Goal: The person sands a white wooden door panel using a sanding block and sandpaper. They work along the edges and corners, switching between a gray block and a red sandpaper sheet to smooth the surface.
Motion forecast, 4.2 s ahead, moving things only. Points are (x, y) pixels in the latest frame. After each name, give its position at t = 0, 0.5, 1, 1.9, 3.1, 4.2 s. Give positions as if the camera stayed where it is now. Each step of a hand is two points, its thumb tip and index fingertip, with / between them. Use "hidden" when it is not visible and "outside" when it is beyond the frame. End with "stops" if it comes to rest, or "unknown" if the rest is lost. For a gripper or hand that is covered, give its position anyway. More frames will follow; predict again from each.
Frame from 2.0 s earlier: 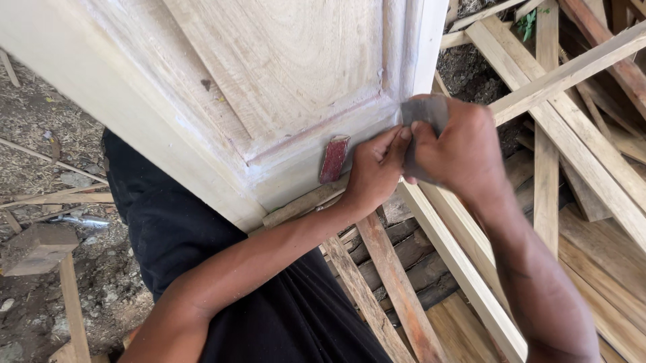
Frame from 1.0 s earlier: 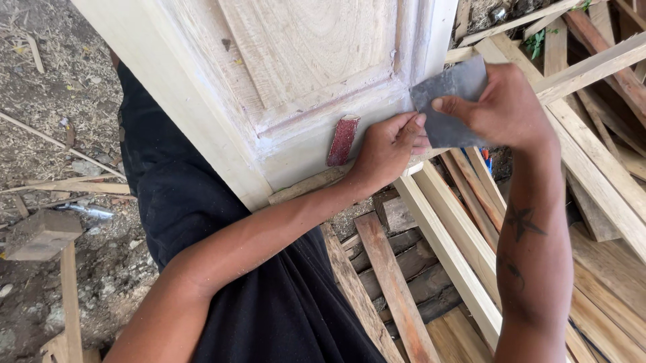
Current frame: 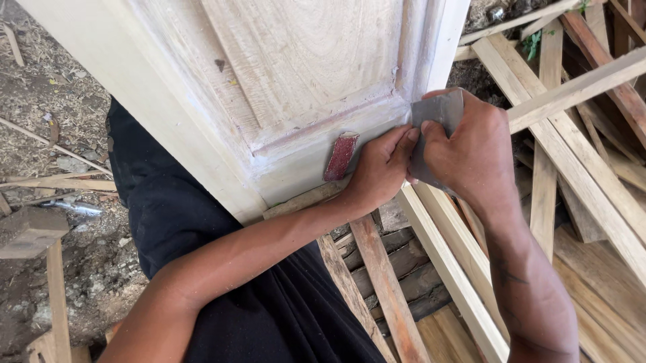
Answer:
gray square scraper sheet: (436, 136) (446, 124) (449, 138) (440, 137) (422, 162) (408, 168)
left hand: (418, 134)/(429, 146) (422, 137)/(426, 145) (420, 139)/(424, 151) (411, 134)/(414, 155) (396, 131)/(393, 162) (412, 150)/(392, 168)
right hand: (433, 123)/(433, 103) (440, 116)/(439, 105) (438, 125)/(450, 114) (433, 127)/(445, 108) (430, 147)/(427, 122) (425, 161)/(433, 133)

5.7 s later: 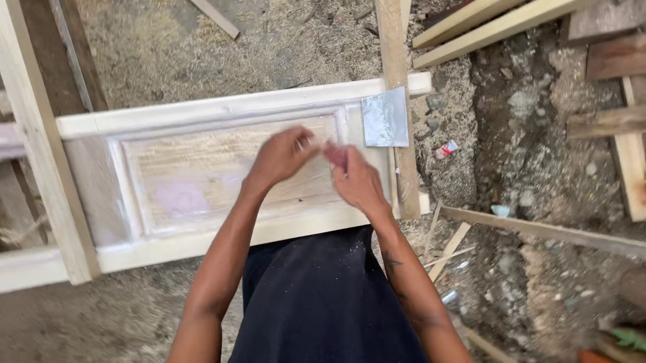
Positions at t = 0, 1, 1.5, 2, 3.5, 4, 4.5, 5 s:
red sandpaper piece: (336, 155) (334, 117) (336, 112) (335, 117) (336, 121) (334, 118) (333, 117) (331, 128)
left hand: (321, 145)/(308, 141) (267, 83)/(265, 90) stops
right hand: (337, 167)/(341, 150) (333, 120)/(340, 105) (335, 120)/(338, 103) (335, 122)/(337, 110) (338, 116)/(338, 111) (339, 125)/(337, 117) (334, 120)/(334, 112) (333, 123)/(336, 118)

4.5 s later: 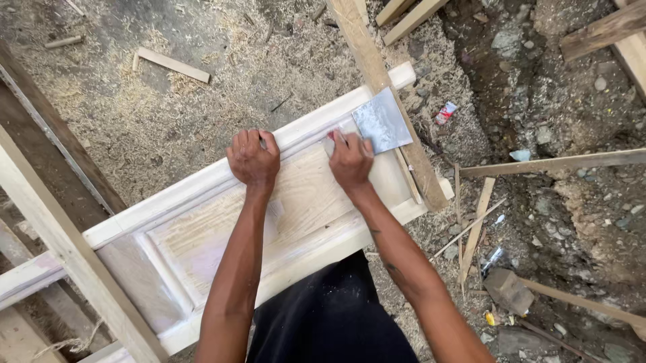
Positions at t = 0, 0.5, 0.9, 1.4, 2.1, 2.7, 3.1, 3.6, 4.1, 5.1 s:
gray square scraper sheet: (382, 122) (382, 122) (382, 122) (382, 122) (382, 122) (382, 122) (382, 122) (382, 122) (390, 121) (357, 144)
red sandpaper piece: (333, 137) (335, 149) (329, 133) (331, 146) (334, 147) (342, 151) (343, 156) (281, 208) stops
left hand: (261, 130)/(260, 139) (259, 128)/(259, 140) (259, 129)/(260, 141) (257, 130)/(258, 141) (260, 130)/(259, 137) (258, 125)/(259, 134) (256, 127)/(257, 135) (258, 124)/(257, 132) (305, 148)/(291, 141) (352, 155)/(338, 137)
right hand: (335, 140)/(333, 133) (336, 144)/(337, 139) (333, 138)/(333, 130) (330, 146)/(331, 141) (335, 147)/(338, 134) (338, 151)/(348, 146) (338, 149)/(345, 154) (358, 151)/(371, 139) (395, 121)/(402, 114) (361, 150)/(355, 134)

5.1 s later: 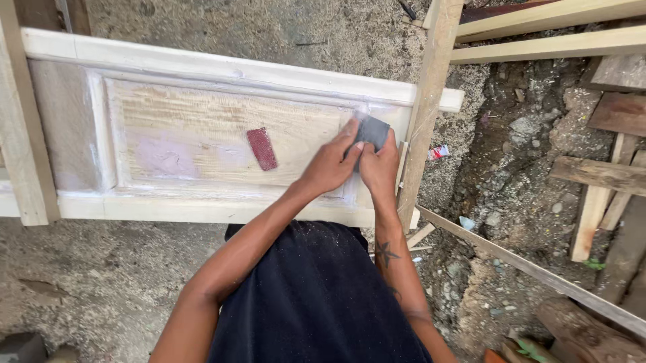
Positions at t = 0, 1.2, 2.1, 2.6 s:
gray square scraper sheet: (369, 136) (361, 119) (356, 118) (356, 115)
left hand: (360, 144)/(357, 118) (362, 139)/(358, 127) (350, 135)/(353, 119) (355, 133)/(353, 118)
right hand: (368, 143)/(372, 126) (353, 129)/(354, 125) (347, 133)/(363, 115) (350, 128)/(359, 110)

